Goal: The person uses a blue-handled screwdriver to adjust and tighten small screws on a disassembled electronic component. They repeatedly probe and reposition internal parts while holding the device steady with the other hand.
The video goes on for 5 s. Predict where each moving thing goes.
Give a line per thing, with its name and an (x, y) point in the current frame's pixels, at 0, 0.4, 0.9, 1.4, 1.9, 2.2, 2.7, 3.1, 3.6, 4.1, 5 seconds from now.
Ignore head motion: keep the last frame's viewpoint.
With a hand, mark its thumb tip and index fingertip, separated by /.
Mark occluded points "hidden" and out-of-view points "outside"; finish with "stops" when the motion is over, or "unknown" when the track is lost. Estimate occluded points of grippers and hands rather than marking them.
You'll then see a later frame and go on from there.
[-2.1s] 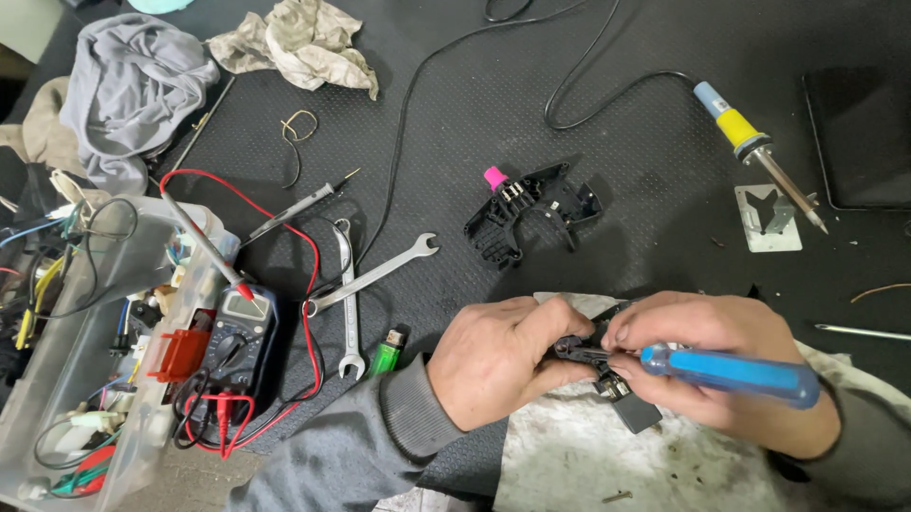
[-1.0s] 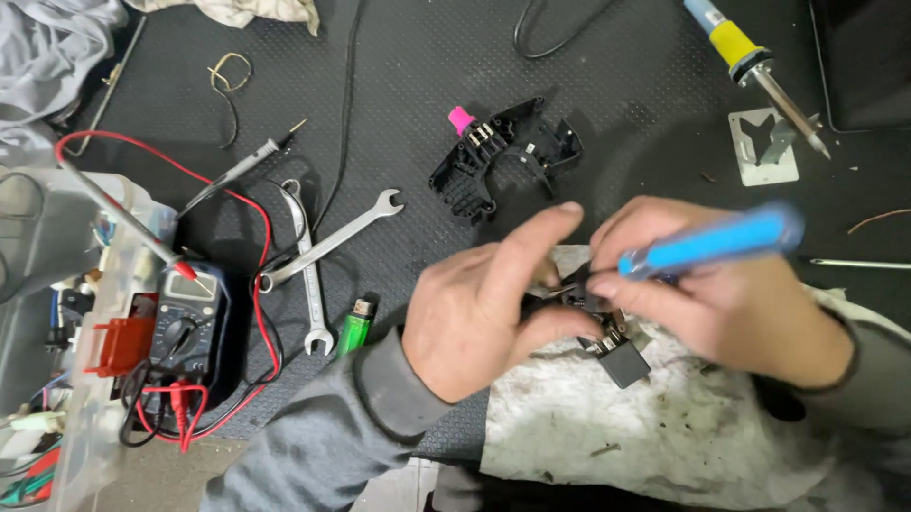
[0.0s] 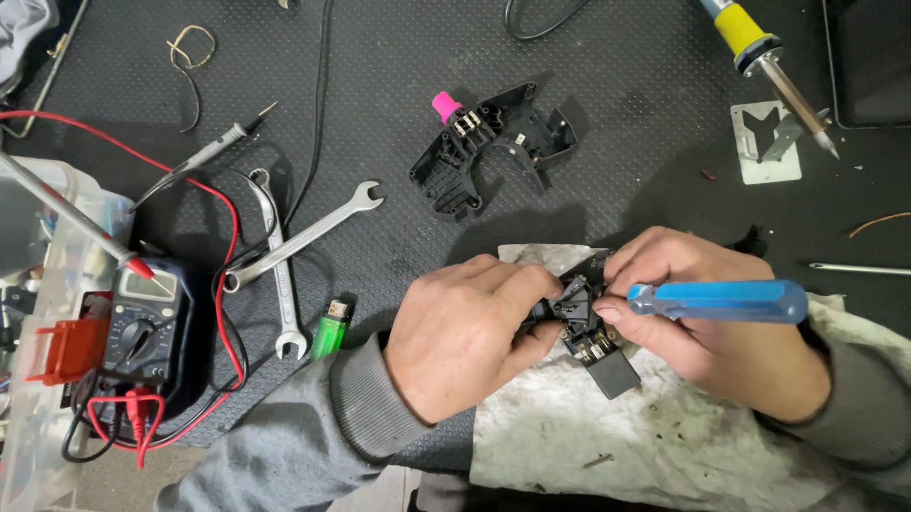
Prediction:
blue-handled screwdriver: (686, 300) (684, 301) (681, 317) (675, 295) (691, 252) (682, 243) (679, 250) (667, 253) (648, 260) (606, 262) (643, 268)
left hand: (556, 333)/(546, 293) (558, 333)/(552, 301) (557, 326)/(545, 308) (554, 341)/(547, 302) (547, 335)/(545, 293) (550, 333)/(544, 298) (548, 332)/(539, 305) (549, 335)/(538, 306) (548, 340)/(541, 310) (553, 338)/(552, 306) (548, 339)/(545, 314)
right hand: (606, 314)/(627, 295) (602, 317)/(630, 302) (616, 347)/(617, 294) (607, 333)/(600, 308) (621, 292)/(612, 278) (619, 282)/(606, 270) (607, 288)/(598, 275) (605, 290)/(592, 279) (593, 301)/(579, 293) (569, 306)/(566, 295) (582, 307)/(574, 304)

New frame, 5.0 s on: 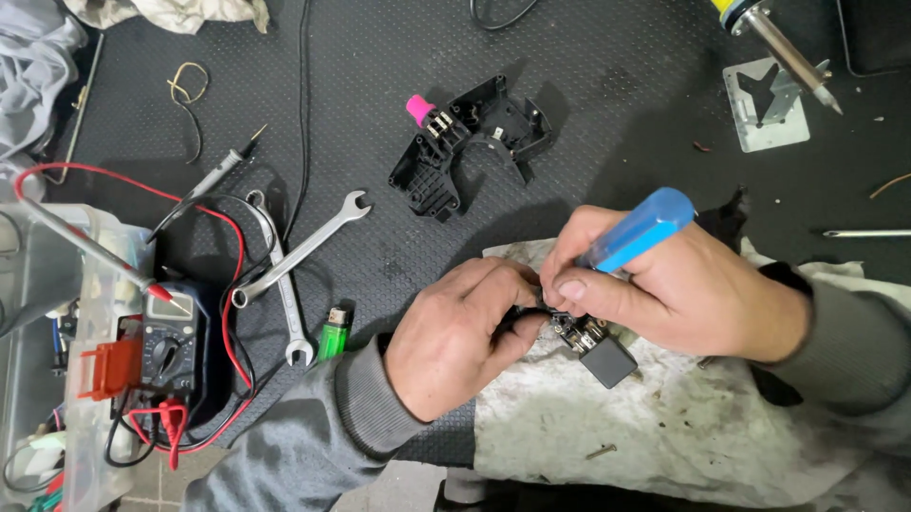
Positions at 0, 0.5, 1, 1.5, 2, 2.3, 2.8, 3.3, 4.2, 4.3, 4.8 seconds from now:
blue-handled screwdriver: (623, 245) (621, 259) (586, 259) (560, 261) (577, 254) (580, 261) (583, 264) (586, 269) (589, 278) (589, 279) (573, 283)
left hand: (537, 324)/(529, 299) (535, 324)/(532, 303) (539, 324)/(531, 296) (537, 325)/(530, 287) (537, 325)/(523, 289) (542, 332)/(524, 284) (539, 325)/(526, 281) (547, 325)/(523, 294) (540, 324)/(525, 298) (538, 324)/(524, 298) (537, 327)/(533, 300)
right hand: (562, 290)/(558, 287) (564, 299)/(559, 292) (540, 296)/(553, 286) (527, 299)/(554, 287) (535, 293)/(559, 284) (538, 296)/(561, 288) (539, 297)/(561, 291) (541, 303)/(559, 292) (544, 310)/(568, 298) (545, 311)/(568, 297) (536, 313)/(563, 299)

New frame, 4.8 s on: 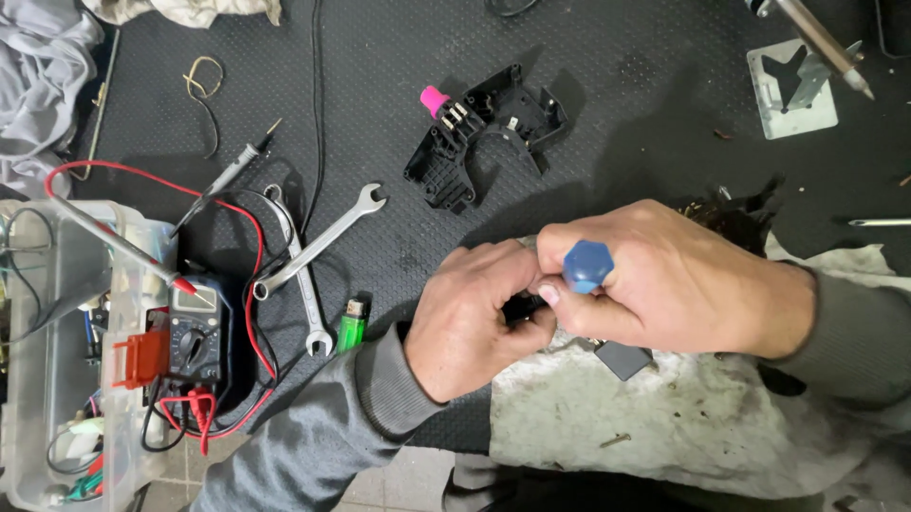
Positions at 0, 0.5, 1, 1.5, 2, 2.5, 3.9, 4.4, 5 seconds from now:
blue-handled screwdriver: (585, 270) (549, 312) (544, 317) (595, 282) (483, 312) (625, 269) (696, 314) (719, 312) (671, 312)
black switch assembly with lever and relay: (591, 319) (580, 320) (578, 324) (575, 321) (573, 314) (570, 307) (565, 302) (557, 301) (555, 307)
left hand: (548, 315)/(544, 288) (560, 328)/(554, 287) (557, 332)/(548, 292) (544, 319)/(539, 296) (549, 329)/(537, 290) (540, 316)/(529, 288) (534, 315)/(523, 278) stops
right hand: (546, 302)/(575, 287) (539, 343)/(557, 293) (535, 344)/(553, 294) (548, 315)/(563, 295) (487, 340)/(510, 289) (557, 315)/(574, 301) (623, 325)/(618, 308) (638, 324)/(632, 311) (593, 322)/(598, 309)

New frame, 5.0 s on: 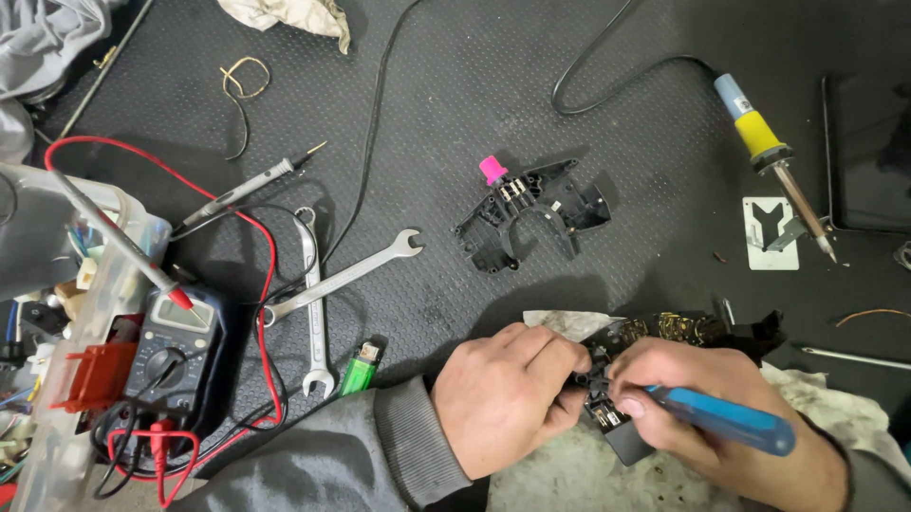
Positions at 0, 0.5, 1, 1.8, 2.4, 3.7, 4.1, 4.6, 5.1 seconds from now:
blue-handled screwdriver: (697, 410) (643, 388) (650, 398) (601, 390) (534, 383) (706, 416) (603, 406) (554, 388) (767, 392)
left hand: (576, 394)/(574, 362) (578, 395)/(570, 366) (584, 403)/(572, 368) (580, 405)/(569, 374) (580, 416)/(575, 380) (580, 403)/(567, 383) (582, 417)/(567, 380) (578, 421)/(572, 378) (581, 407)/(571, 384)
right hand: (624, 407)/(626, 395) (594, 403)/(615, 387) (595, 404)/(605, 383) (578, 406)/(598, 374) (536, 412)/(544, 358) (639, 421)/(642, 392) (582, 419)/(597, 390) (557, 414)/(562, 368) (671, 413)/(670, 390)

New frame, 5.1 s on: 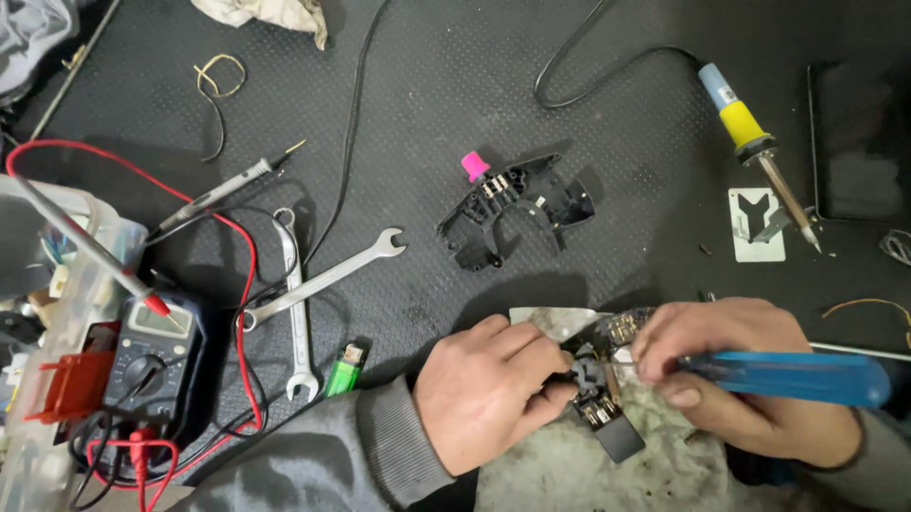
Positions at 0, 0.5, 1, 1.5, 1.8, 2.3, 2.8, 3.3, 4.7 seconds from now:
blue-handled screwdriver: (747, 373) (744, 382) (712, 354) (685, 333) (678, 328) (674, 321) (656, 329) (658, 325) (674, 350)
left hand: (565, 396)/(554, 372) (562, 393)/(558, 359) (551, 364)/(542, 333) (545, 363)/(546, 334) (543, 363)/(542, 334) (562, 404)/(561, 362) (557, 401)/(559, 368) stops
right hand: (652, 398)/(652, 375) (670, 402)/(656, 380) (641, 368)/(632, 361) (623, 353)/(613, 354) (621, 353)/(612, 355) (620, 348)/(613, 358) (604, 364)/(600, 363) (610, 355)/(605, 365) (611, 364)/(603, 371)

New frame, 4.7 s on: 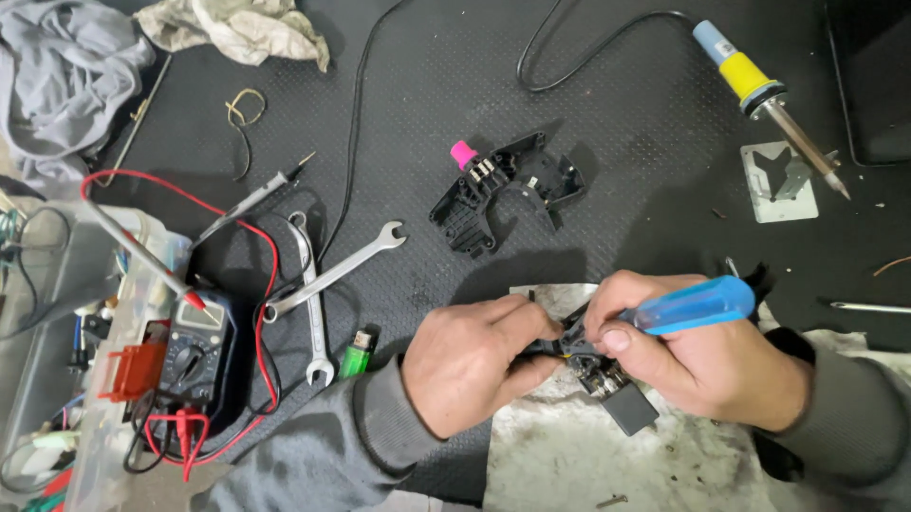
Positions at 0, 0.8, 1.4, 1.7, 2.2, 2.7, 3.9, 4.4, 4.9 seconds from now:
blue-handled screwdriver: (672, 311) (606, 311) (589, 304) (593, 298) (592, 295) (591, 297) hidden hidden hidden
black switch assembly with lever and relay: (594, 361) (580, 370) (580, 374) (582, 372) (580, 372) (584, 373) (575, 357) (551, 357) (589, 327)
left hand: (554, 370)/(547, 335) (556, 368)/(540, 334) (554, 379)/(542, 328) (555, 379)/(539, 338) (551, 379)/(536, 343) (554, 384)/(539, 346) (541, 375)/(527, 351) (520, 367)/(507, 346) (546, 338)/(526, 290)
right hand: (604, 329)/(601, 339) (563, 353)/(573, 351) (570, 335)/(571, 347) (577, 338)/(578, 354) (568, 330)/(577, 346) (586, 333)/(579, 349) (848, 392)/(748, 397) unknown

